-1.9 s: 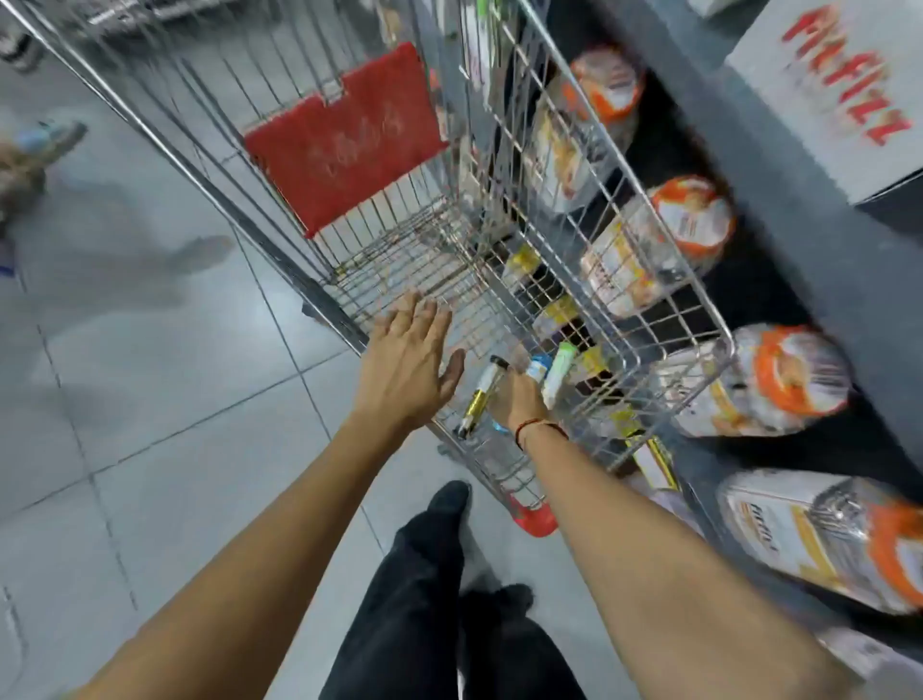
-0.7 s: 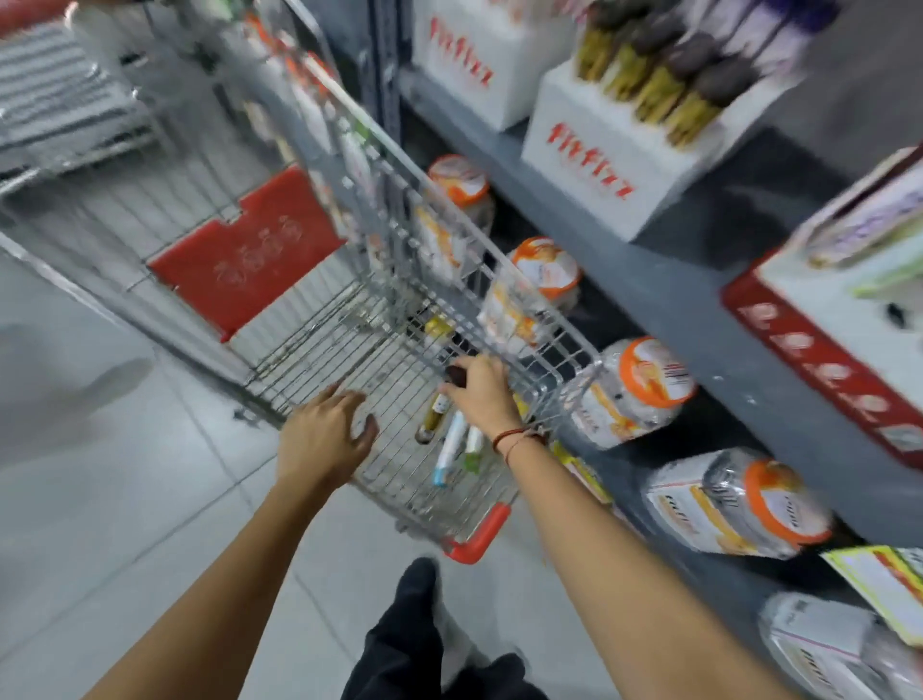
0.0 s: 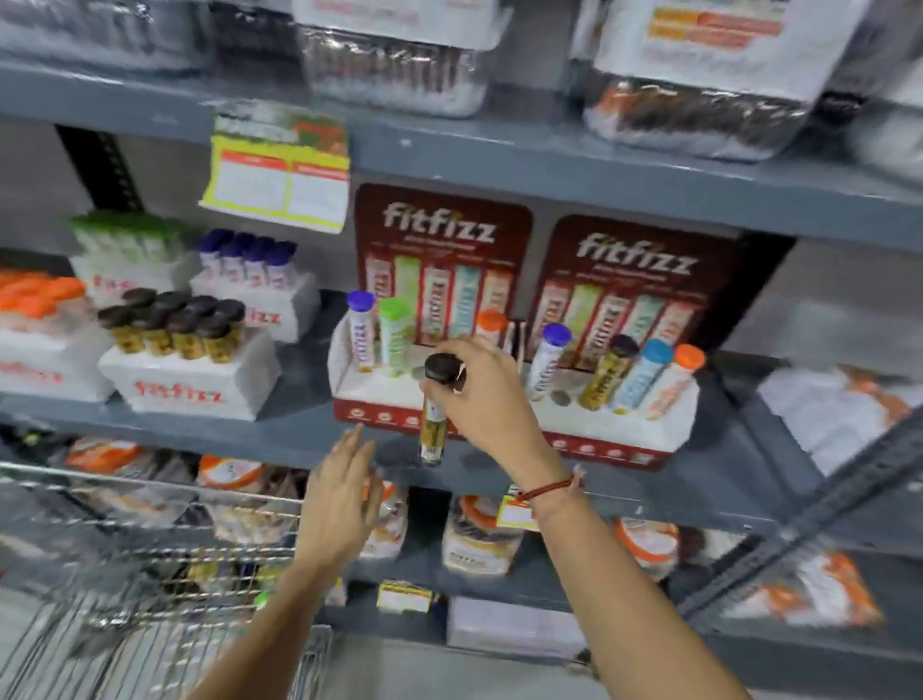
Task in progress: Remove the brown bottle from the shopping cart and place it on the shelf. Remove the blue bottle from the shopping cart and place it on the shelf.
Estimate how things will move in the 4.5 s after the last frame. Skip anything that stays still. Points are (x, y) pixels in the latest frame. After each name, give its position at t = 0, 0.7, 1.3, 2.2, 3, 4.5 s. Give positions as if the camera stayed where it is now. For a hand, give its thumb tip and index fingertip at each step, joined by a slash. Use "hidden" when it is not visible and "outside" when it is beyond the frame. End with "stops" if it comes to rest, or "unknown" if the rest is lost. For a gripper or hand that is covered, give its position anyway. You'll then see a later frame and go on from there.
brown tube bottle with dark cap: (437, 408) (520, 406) (468, 368) (425, 329) (420, 339) hidden
left hand: (377, 472)/(369, 451) (455, 486)/(447, 459) (411, 470)/(401, 446) (409, 472)/(401, 442) (402, 477)/(397, 437) outside
right hand: (423, 378)/(430, 349) (514, 377)/(509, 351) (478, 337)/(463, 331) (446, 305)/(418, 292) (425, 327)/(409, 305) (229, 645)/(252, 614)

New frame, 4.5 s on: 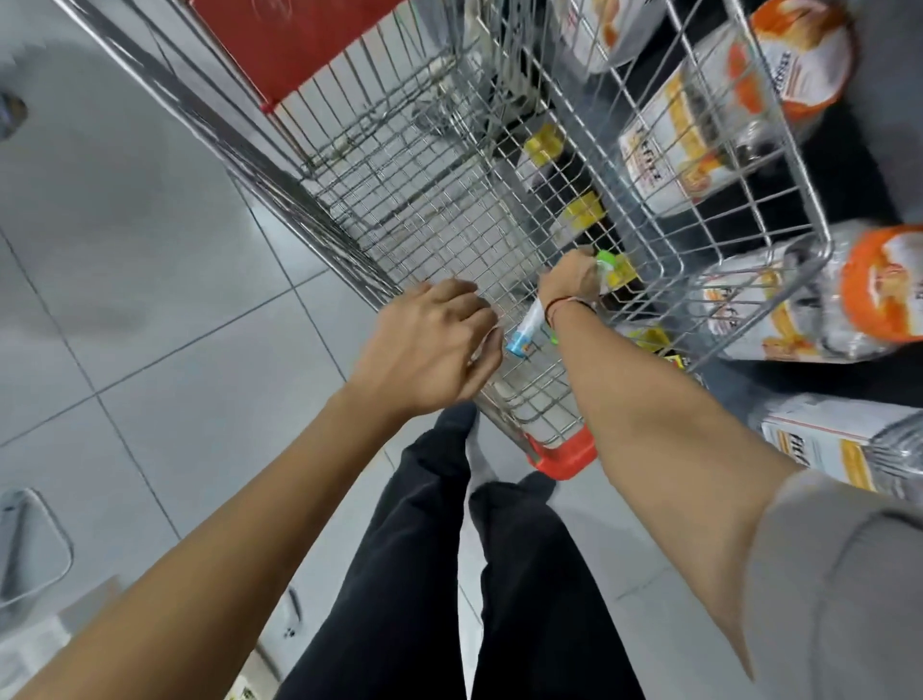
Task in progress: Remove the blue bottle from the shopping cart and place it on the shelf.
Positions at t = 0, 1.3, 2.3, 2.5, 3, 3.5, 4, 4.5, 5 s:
blue tube bottle: (528, 326) outside hidden hidden hidden hidden hidden outside hidden
left hand: (494, 326)/(478, 328) outside outside outside outside outside outside outside outside

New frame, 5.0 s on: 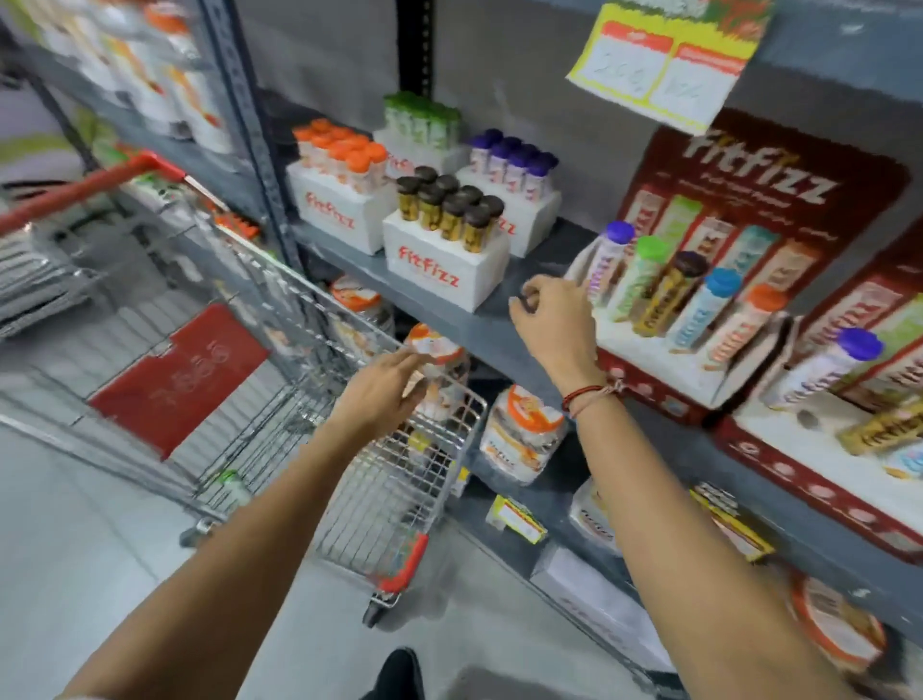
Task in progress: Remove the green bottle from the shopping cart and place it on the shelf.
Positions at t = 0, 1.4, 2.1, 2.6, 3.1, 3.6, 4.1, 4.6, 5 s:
green tube bottle: (236, 489) (216, 470) (299, 399) (557, 373) (838, 422) (901, 435) outside outside outside
left hand: (424, 381)/(429, 362) (212, 464)/(222, 476) (267, 438)/(266, 446) (436, 376)/(433, 376) (644, 405)/(643, 403) (647, 432)/(657, 428) (637, 441)/(654, 420) (634, 450)/(653, 419) (635, 451)/(654, 418)
right hand: (517, 294)/(527, 305) (248, 498)/(262, 504) (331, 445)/(325, 442) (542, 427)/(536, 401) (742, 434)/(720, 432) (778, 449)/(776, 429) (810, 421)/(825, 416) (823, 400)/(841, 405) (836, 404)/(850, 403)

